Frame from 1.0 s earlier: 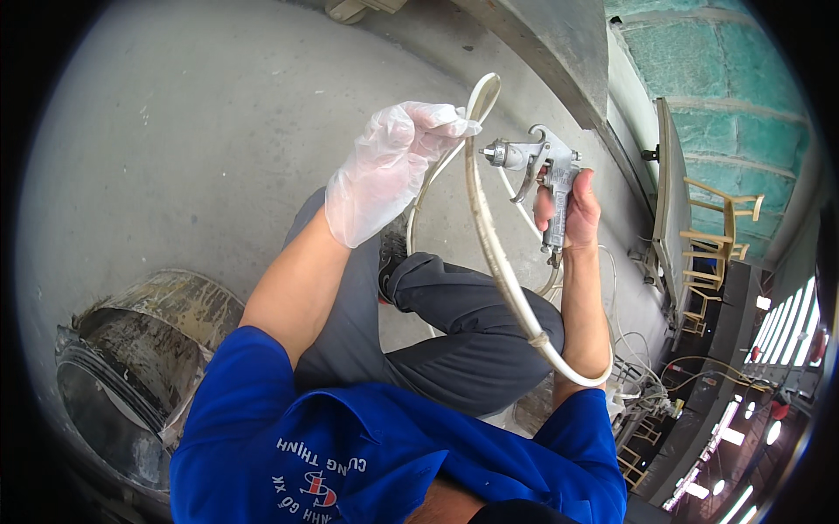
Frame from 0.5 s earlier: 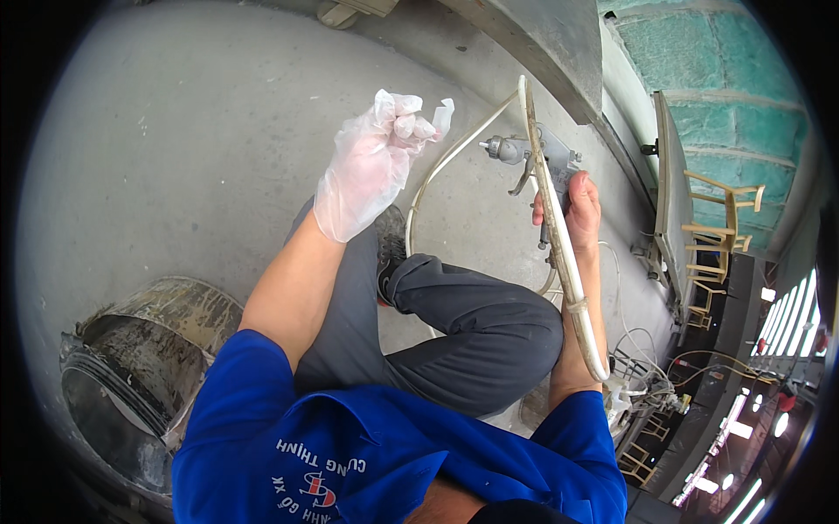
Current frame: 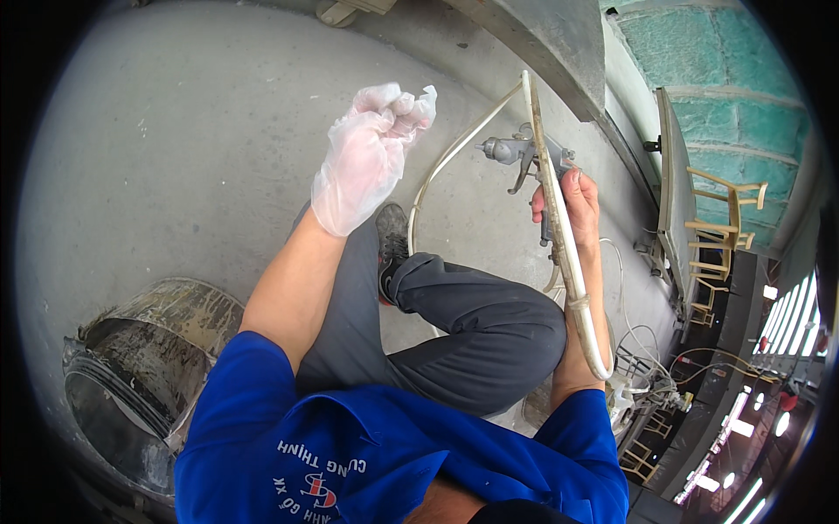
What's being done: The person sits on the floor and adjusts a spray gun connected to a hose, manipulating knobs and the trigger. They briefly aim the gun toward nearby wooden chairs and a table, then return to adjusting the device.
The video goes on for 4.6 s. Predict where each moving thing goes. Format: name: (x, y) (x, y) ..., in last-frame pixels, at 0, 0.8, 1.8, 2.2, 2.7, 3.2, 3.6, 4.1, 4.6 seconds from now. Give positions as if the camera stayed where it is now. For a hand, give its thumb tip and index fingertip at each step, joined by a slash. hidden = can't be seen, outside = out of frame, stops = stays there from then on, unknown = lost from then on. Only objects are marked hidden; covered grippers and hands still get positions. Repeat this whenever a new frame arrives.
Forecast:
gray metal spray gun: (543, 157) (530, 159) (557, 157) (574, 152) (451, 185) (475, 182) (509, 193) (450, 180) (363, 126)
white spray hose: (564, 249) (569, 228) (551, 236) (548, 244) (424, 241) (445, 241) (459, 288) (451, 284) (390, 288)
left hand: (386, 98)/(397, 96) (378, 94)/(400, 125) (388, 107)/(390, 121) (386, 108)/(390, 125) (368, 94)/(398, 111) (453, 151)/(463, 143) (472, 232)/(494, 153) (453, 174)/(461, 105) (336, 96)/(382, 72)
right hand: (573, 168)/(541, 178) (551, 169)/(531, 166) (550, 172)/(563, 161) (567, 173)/(577, 164) (472, 217)/(467, 187) (502, 230)/(492, 187) (532, 234)/(510, 204) (470, 229)/(460, 176) (449, 224)/(443, 183)

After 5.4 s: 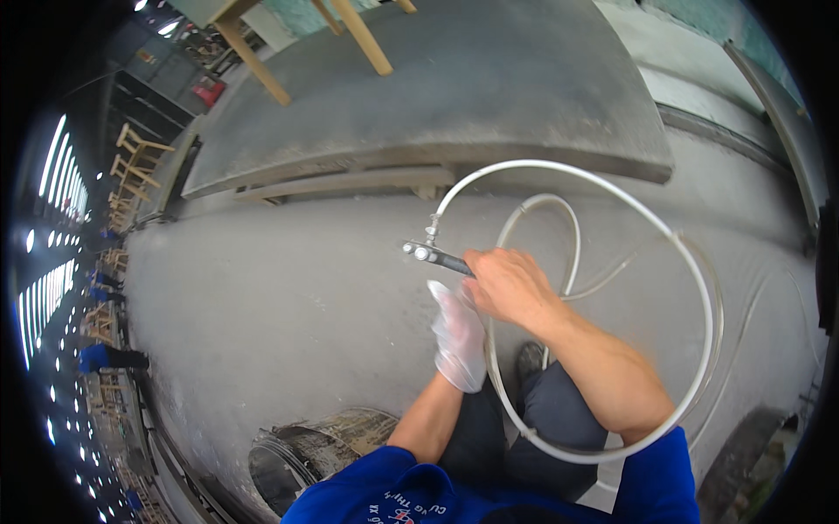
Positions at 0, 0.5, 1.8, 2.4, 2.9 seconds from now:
gray metal spray gun: (439, 257) (463, 244) hidden hidden hidden
white spray hose: (496, 373) (513, 408) hidden hidden hidden
left hand: (436, 284)/(473, 283) (519, 337)/(519, 321) (566, 295)/(623, 244) (677, 195)/(674, 187) (590, 188)/(585, 180)
right hand: (469, 284)/(475, 272) (498, 292)/(501, 270) unknown

